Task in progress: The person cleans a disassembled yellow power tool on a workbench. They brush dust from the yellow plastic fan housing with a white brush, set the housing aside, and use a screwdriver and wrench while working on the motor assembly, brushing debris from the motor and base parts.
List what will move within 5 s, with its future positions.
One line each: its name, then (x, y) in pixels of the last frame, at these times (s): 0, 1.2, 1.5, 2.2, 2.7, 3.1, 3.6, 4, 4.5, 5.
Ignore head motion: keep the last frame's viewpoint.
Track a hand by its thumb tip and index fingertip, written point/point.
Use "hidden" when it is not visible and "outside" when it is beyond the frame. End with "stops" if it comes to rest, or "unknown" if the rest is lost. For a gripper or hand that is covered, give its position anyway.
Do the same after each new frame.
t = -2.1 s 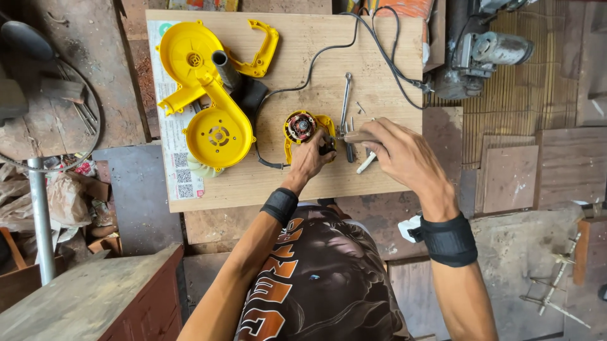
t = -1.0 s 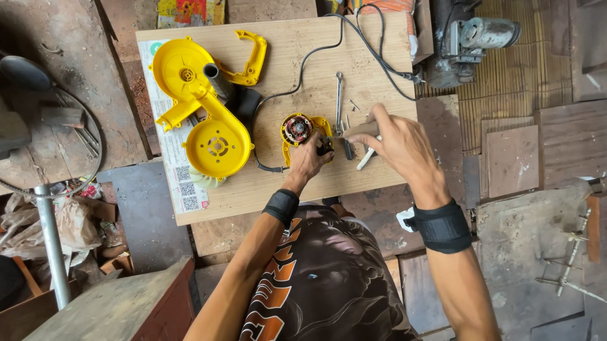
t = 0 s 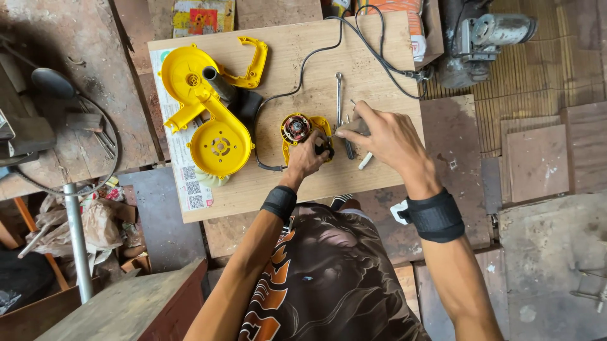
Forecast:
wooden-handled screwdriver: (354, 128) (384, 108) (375, 121) (394, 122) (396, 112) (387, 99) (383, 93) stops
white brush: (366, 160) (366, 160) (366, 160) (366, 160) (366, 160) (366, 160) (370, 142) (364, 140) (333, 111) (326, 113)
left hand: (328, 152)/(322, 137) (332, 147)/(321, 131) (330, 147)/(320, 135) (308, 172)/(311, 152) (308, 156)/(305, 149) (309, 150)/(303, 156) (316, 160)/(307, 143) (316, 162)/(308, 138) (319, 167)/(316, 145) (319, 164)/(313, 143)
right hand: (342, 134)/(357, 117) (365, 114)/(370, 104) (361, 104)/(371, 85) (410, 138)/(421, 134) (406, 136)/(412, 128) (396, 127)/(401, 117) (381, 138)/(372, 126) (367, 141)/(361, 136) (326, 122)/(328, 98) (321, 122)/(321, 103)

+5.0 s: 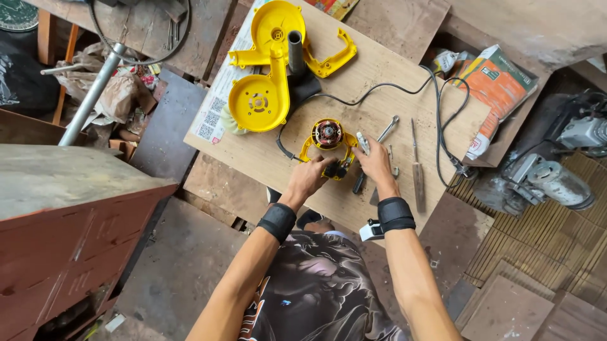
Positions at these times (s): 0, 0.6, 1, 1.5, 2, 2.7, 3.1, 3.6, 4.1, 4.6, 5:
white brush: (363, 143) (364, 148) (365, 147) (363, 148) (363, 146) (376, 151) (369, 144) (370, 149) (369, 149) (368, 132) (373, 125)
left hand: (327, 178)/(335, 158) (332, 177)/(341, 153) (343, 172)/(350, 138) (345, 176)/(349, 142) (344, 175)/(348, 142) (344, 185)/(347, 139) (345, 185)/(347, 137) (348, 186)/(347, 137) (346, 185)/(347, 138) stops
right hand: (354, 148)/(365, 134) (351, 150)/(363, 140) (352, 152)/(366, 141) (353, 153)/(363, 142) (353, 153)/(364, 141) (363, 158)/(368, 152) (365, 147)/(361, 138) (359, 153)/(362, 146) (359, 154)/(360, 147) (358, 135)/(368, 137) (362, 126)/(371, 131)

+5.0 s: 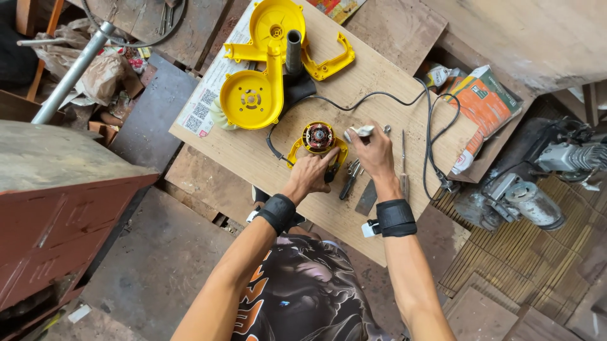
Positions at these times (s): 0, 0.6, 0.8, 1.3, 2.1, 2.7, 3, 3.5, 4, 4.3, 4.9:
white brush: (359, 133) (365, 146) (356, 138) (367, 150) (329, 167) (334, 181) (309, 183) (296, 171) stops
left hand: (326, 191)/(336, 146) (326, 191)/(335, 145) (323, 190)/(336, 146) (324, 189)/(328, 150) (288, 153)/(287, 149) (276, 143)/(285, 149) (276, 144)/(275, 155) (274, 149)/(283, 139) (283, 149)/(286, 144) stops
right hand: (349, 133)/(357, 139) (358, 143)/(361, 151) (348, 137)/(352, 140) (359, 150)/(368, 138) (324, 168)/(328, 162) (329, 180)/(333, 177) (302, 180)/(310, 176) (292, 174)/(300, 158) stops

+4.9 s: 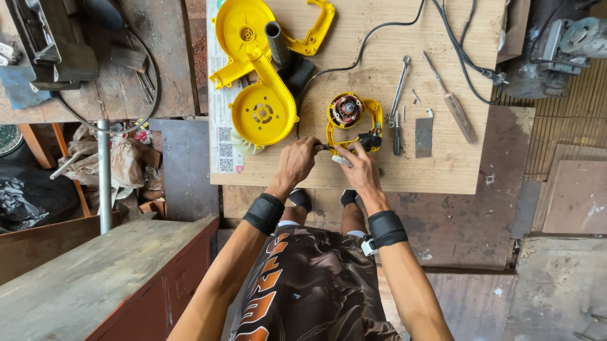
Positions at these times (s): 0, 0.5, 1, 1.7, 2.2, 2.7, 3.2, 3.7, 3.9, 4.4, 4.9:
white brush: (344, 161) (344, 161) (357, 163) (345, 191) (349, 197) (349, 196) (341, 189) (346, 179) (352, 187) (343, 172) (348, 173)
left hand: (321, 147)/(316, 146) (318, 156)/(319, 140) (322, 167)/(322, 148) (332, 159)/(326, 160) (331, 155)/(327, 159) (329, 153)/(333, 147) (328, 152)/(332, 145) (326, 151)/(331, 144) (328, 153)/(331, 144) (325, 152)/(328, 149) (323, 154)/(327, 150)
right hand: (340, 166)/(335, 147) (341, 165)/(336, 148) (357, 163)/(352, 150) (335, 182)/(336, 174) (340, 192)/(342, 186) (341, 189)/(344, 184) (334, 182)/(336, 177) (338, 177)/(342, 169) (344, 185)/(348, 178) (336, 170)/(342, 165) (339, 172)/(345, 168)

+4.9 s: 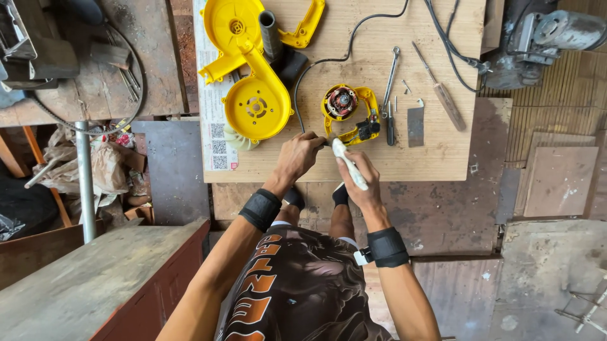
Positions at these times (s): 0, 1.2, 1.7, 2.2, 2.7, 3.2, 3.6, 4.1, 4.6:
white brush: (348, 163) (351, 142) (384, 144) (368, 154) (369, 148) (373, 148) (387, 118) (379, 115) (365, 129)
motor assembly in yellow housing: (349, 114) (345, 112) (351, 114) (352, 111) (356, 108) (361, 109) (362, 102) (381, 100) (378, 100)
black power cord: (377, 15) (370, 12) (382, 13) (389, 9) (393, 9) (398, 8) outside outside (416, 3)
left hand: (320, 145)/(323, 141) (321, 151)/(321, 142) (325, 142)/(319, 140) (325, 144)/(321, 139) (326, 140)/(323, 135) (338, 132)/(335, 139) (339, 127)/(339, 125) (340, 127)/(344, 132) (347, 118)/(352, 122)
right hand: (339, 162)/(345, 158) (341, 140)/(346, 141) (377, 141)/(378, 133) (342, 154)/(344, 130) (343, 149)/(346, 126) (346, 149)/(348, 129) (377, 114)/(374, 114) (379, 124)/(378, 111) (377, 124)/(360, 127)

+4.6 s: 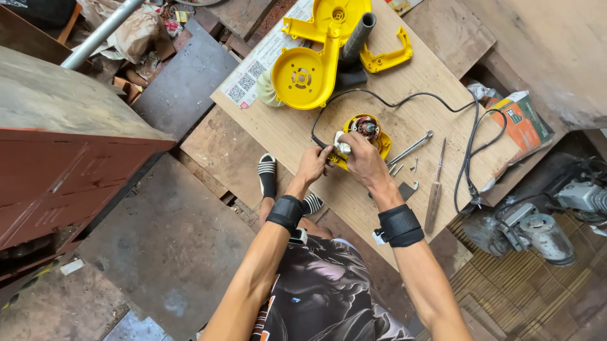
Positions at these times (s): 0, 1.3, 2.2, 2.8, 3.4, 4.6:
white brush: (342, 145) (345, 144) (358, 139) (356, 170) (356, 176) (365, 162)
black power cord: (432, 95) (431, 92) (426, 90) (426, 87) (436, 87) (441, 84)
right hand: (352, 150)/(341, 139) (349, 157)/(342, 145) (356, 148)/(357, 138) (350, 175)/(353, 170) (356, 185)/(353, 181) (364, 165)/(365, 162)

